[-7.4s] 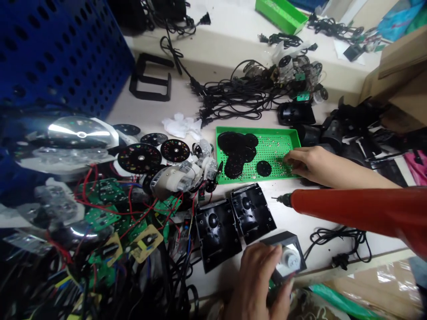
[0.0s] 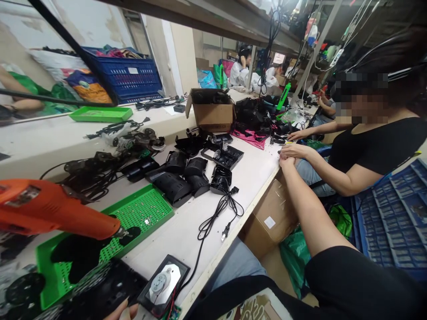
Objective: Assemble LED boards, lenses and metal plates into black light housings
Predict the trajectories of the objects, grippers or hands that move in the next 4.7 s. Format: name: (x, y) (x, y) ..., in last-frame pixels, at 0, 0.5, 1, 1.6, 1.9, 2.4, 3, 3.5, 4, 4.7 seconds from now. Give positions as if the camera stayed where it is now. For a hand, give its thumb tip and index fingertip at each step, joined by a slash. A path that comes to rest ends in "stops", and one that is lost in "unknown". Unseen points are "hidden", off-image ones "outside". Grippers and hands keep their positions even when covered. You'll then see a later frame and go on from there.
orange electric screwdriver: (50, 210) (50, 210) (50, 210) (50, 210) (50, 210) (50, 210) (50, 210) (75, 165) (107, 194) (96, 280)
black plate with LED board, lens and power cord: (162, 285) (162, 285) (162, 285) (162, 285) (162, 285) (162, 285) (162, 285) (156, 291) (161, 285) (166, 280)

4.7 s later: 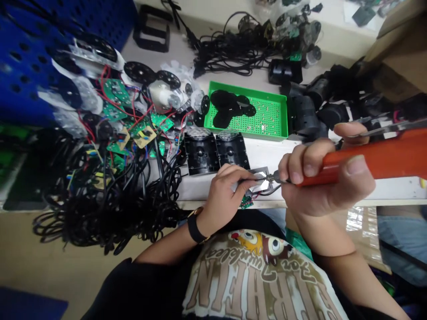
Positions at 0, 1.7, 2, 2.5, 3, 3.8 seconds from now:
orange electric screwdriver: (370, 162) (344, 155) (379, 157) (380, 100) (296, 39) (296, 39)
left hand: (256, 179)/(257, 181) (258, 183)/(259, 175) (259, 185)/(259, 173) (261, 186)/(260, 173) (260, 185)/(260, 174) (261, 187)/(262, 176)
right hand: (356, 154)/(343, 144) (267, 172)/(270, 158) (297, 171)/(296, 165) (287, 168)/(304, 143) (268, 179)/(265, 181) (267, 184)/(265, 185)

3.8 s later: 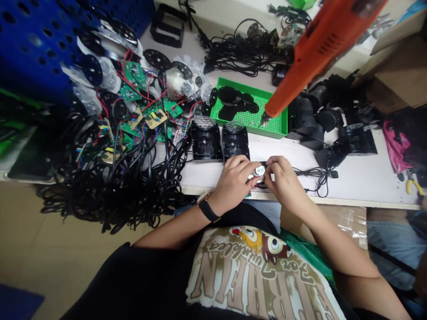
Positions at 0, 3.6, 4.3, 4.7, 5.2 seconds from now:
orange electric screwdriver: (320, 49) (360, 163) hidden hidden (338, 151)
right hand: (266, 175)/(263, 176) (300, 155)/(304, 132) unknown

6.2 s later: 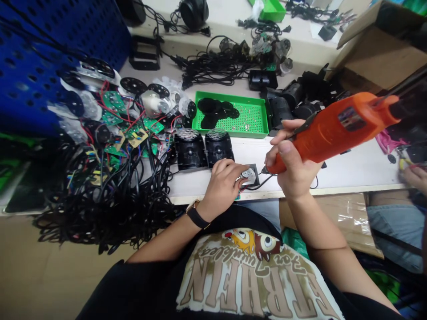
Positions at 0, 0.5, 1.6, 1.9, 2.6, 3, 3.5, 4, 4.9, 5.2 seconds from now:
orange electric screwdriver: (330, 132) (315, 120) (316, 113) (302, 90) (265, 62) (257, 58) (252, 67) (281, 114) (301, 194) (297, 186)
black plate with LED board, lens and power cord: (249, 176) (248, 175) (248, 175) (247, 174) (245, 176) (243, 174) (242, 172) (237, 170) (240, 177) (239, 178)
left hand: (246, 177)/(250, 168) (244, 179)/(249, 166) (248, 178)/(248, 166) (246, 178)/(247, 168) (244, 179)/(247, 167) (244, 180)/(246, 167) (241, 182)/(245, 164) (237, 173)/(232, 162) (233, 177)/(237, 184) (242, 192)/(245, 195)
right hand: (280, 144)/(285, 127) (262, 146)/(280, 117) (268, 137)/(276, 114) (280, 119)/(276, 106) (222, 86)/(234, 75) (225, 72)/(235, 71) (223, 76)/(235, 77) (259, 112)/(262, 106) (277, 188)/(279, 187) (272, 181)/(257, 191)

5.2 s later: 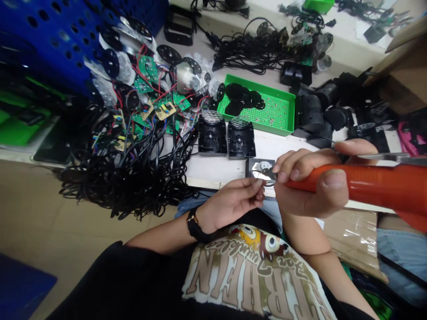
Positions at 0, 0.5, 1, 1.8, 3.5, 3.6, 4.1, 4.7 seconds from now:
orange electric screwdriver: (367, 185) (347, 167) (339, 175) (340, 177) (314, 130) (309, 135) (398, 192) (413, 172)
left hand: (264, 185)/(264, 188) (257, 181)/(255, 177) (250, 178)/(254, 179) (250, 176)/(253, 178) (254, 188)/(261, 183) (254, 187)/(261, 183) (255, 188)/(261, 174) (259, 176)/(263, 173)
right hand: (327, 175)/(304, 184) (319, 161)/(325, 147) (305, 169)/(306, 162) (300, 168)/(287, 178) (247, 153)/(260, 146) (247, 153)/(260, 146) (322, 179)/(314, 179) (342, 157)/(353, 151)

